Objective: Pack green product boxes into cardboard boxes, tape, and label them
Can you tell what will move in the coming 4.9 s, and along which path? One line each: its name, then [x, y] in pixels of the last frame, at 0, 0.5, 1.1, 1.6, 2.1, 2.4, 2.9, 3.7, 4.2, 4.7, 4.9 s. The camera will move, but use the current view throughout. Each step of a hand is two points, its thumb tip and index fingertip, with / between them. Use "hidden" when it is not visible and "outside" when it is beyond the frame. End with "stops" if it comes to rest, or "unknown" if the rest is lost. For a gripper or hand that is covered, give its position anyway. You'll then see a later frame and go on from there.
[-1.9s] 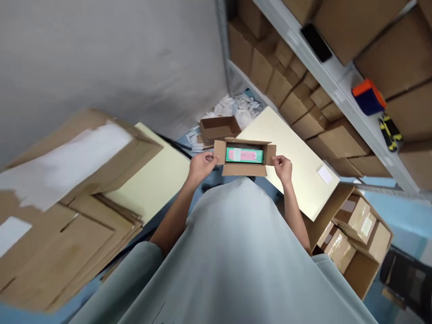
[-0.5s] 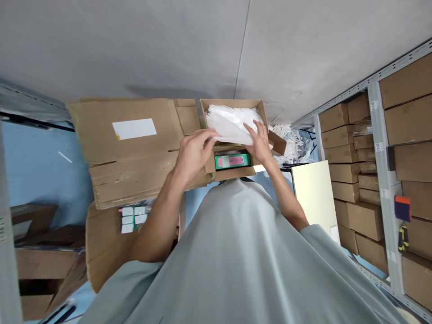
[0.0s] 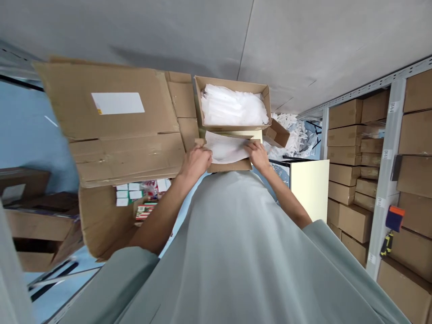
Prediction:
small cardboard shipping box: [227, 155] [227, 155] [227, 155] [228, 156] [251, 166] [288, 184] [314, 207] [315, 205] [311, 205] [315, 204] [315, 204]
white foam padding sheet: [227, 148] [228, 151] [228, 151] [229, 151] [253, 163] [290, 182] [315, 207] hidden hidden hidden hidden
left hand: [210, 158]/[214, 155] [215, 153]/[219, 147] [225, 156]/[224, 151] [201, 158]/[196, 156] [233, 162]/[230, 164] [282, 174]/[280, 175] [316, 198]/[313, 196] [315, 199]/[317, 198] [312, 196]/[310, 195] [333, 200]/[329, 201] [374, 210]/[370, 212]
right hand: [250, 153]/[241, 150] [240, 156]/[236, 153] [237, 153]/[234, 150] [257, 151]/[259, 149] [274, 172]/[272, 174] [298, 195]/[295, 196] [315, 218]/[313, 216] [313, 216]/[316, 214] [313, 217]/[310, 214] [336, 219]/[334, 217] [375, 219]/[379, 219]

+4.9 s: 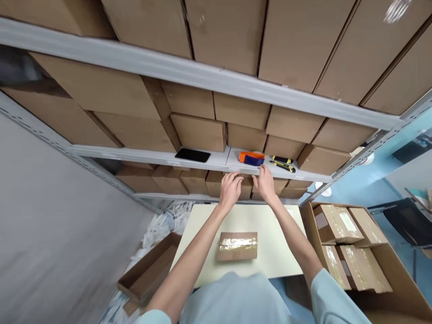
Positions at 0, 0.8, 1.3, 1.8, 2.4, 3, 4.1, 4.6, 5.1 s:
small cardboard shipping box: [238, 246] [238, 246] [238, 246] [238, 246] [238, 246] [238, 246] hidden [245, 238] [247, 239]
orange and blue tape dispenser: [252, 158] [246, 197] [244, 236] [240, 255] [240, 263] [243, 242] [252, 238] [282, 242] [276, 243]
left hand: [239, 182]/[245, 181] [239, 213]/[240, 211] [231, 244]/[231, 237] [230, 249]/[230, 250] [215, 256]/[216, 258] [214, 247]/[213, 248] unknown
right hand: [254, 177]/[255, 170] [244, 205]/[244, 198] [240, 250]/[240, 243] [246, 272]/[250, 266] [240, 267]/[253, 268] [241, 245]/[256, 246] [251, 242]/[262, 243] [280, 246]/[290, 248] [271, 244]/[277, 251]

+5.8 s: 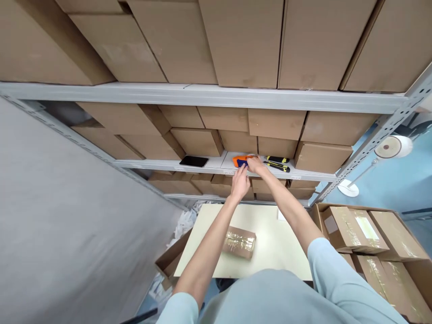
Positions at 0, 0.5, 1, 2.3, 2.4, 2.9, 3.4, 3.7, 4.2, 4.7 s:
small cardboard shipping box: [239, 242] [241, 237] [241, 239] [224, 227] stops
orange and blue tape dispenser: [241, 162] [245, 162] [245, 162] [245, 162] [245, 162] [244, 162] [244, 228] [241, 242] [239, 255] [251, 271]
left hand: [246, 176]/[249, 166] [222, 231]/[220, 230] [238, 236]/[229, 240] [208, 232]/[210, 223] [208, 223]/[209, 213] [226, 177]/[229, 177] [239, 246]/[240, 245] [221, 254]/[219, 244] [222, 253]/[226, 253] [222, 265]/[226, 264]
right hand: [249, 165]/[247, 163] [256, 246]/[262, 235] [246, 240]/[255, 233] [237, 221]/[239, 214] [238, 201]/[242, 194] [247, 169]/[249, 162] [238, 239]/[241, 235] [239, 255]/[243, 248] [246, 267]/[251, 260] [252, 281]/[261, 277]

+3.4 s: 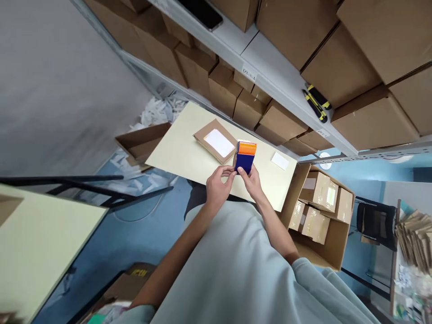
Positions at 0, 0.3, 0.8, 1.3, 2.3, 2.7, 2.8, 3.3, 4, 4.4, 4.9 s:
small cardboard shipping box: [216, 141] [216, 141] [216, 141] [216, 141] [216, 141] [216, 139] [216, 138] [226, 144] [228, 146] [229, 149] [227, 159]
orange and blue tape dispenser: [245, 157] [238, 168] [234, 179] [233, 193] [247, 176] [248, 177] [246, 179] [245, 186] [260, 170] [253, 177] [260, 187]
left hand: [235, 171]/[235, 170] [216, 171]/[214, 159] [220, 172]/[222, 173] [208, 178]/[211, 178] [211, 149]/[210, 151] unknown
right hand: [239, 165]/[238, 161] [235, 179]/[237, 174] [237, 191]/[240, 186] [234, 201]/[241, 200] [244, 181]/[251, 179] [244, 183]/[250, 181] [243, 184]/[247, 183] [243, 186]/[244, 191] [259, 174]/[261, 174] [257, 183]/[254, 181] [263, 192]/[260, 188]

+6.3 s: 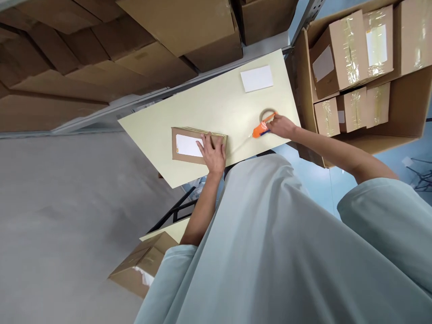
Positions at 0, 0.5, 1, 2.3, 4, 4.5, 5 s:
small cardboard shipping box: [198, 147] [200, 144] [197, 144] [199, 150] [199, 150] [193, 141] [195, 136]
orange and blue tape dispenser: [265, 124] [234, 117] [232, 117] outside hidden hidden hidden
left hand: [226, 145]/[222, 137] [226, 144]/[228, 139] [222, 142]/[225, 138] outside [172, 136]/[160, 135] [178, 148]/[176, 141] [185, 143]/[185, 135]
right hand: [271, 127]/[268, 126] [234, 130]/[232, 131] [231, 132]/[229, 132] unknown

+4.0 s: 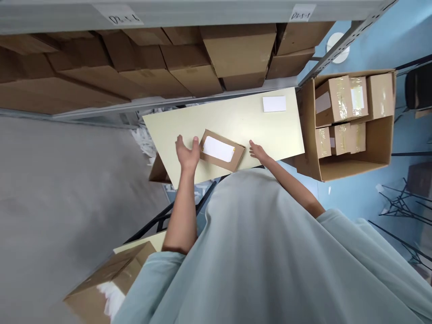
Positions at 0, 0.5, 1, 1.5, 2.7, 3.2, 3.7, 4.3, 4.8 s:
small cardboard shipping box: [221, 151] [218, 144] [219, 140] [219, 139] [226, 143] stops
white shipping label: hidden hidden hidden hidden [275, 101] [271, 103] [274, 98] [255, 103] [258, 102]
left hand: [200, 137]/[185, 136] [202, 149]/[200, 143] [210, 145]/[208, 139] [206, 150]/[206, 144] [243, 124]/[235, 112] [265, 114]/[261, 111] [269, 107]/[264, 106] [246, 98]/[244, 101] [248, 96]/[245, 105]
right hand: [248, 139]/[247, 143] [236, 138]/[241, 133] [232, 131]/[244, 129] [228, 145]/[236, 139] [272, 115]/[269, 111] [279, 107]/[277, 105] [283, 99]/[279, 102] [265, 110]/[258, 99] [265, 107]/[260, 99]

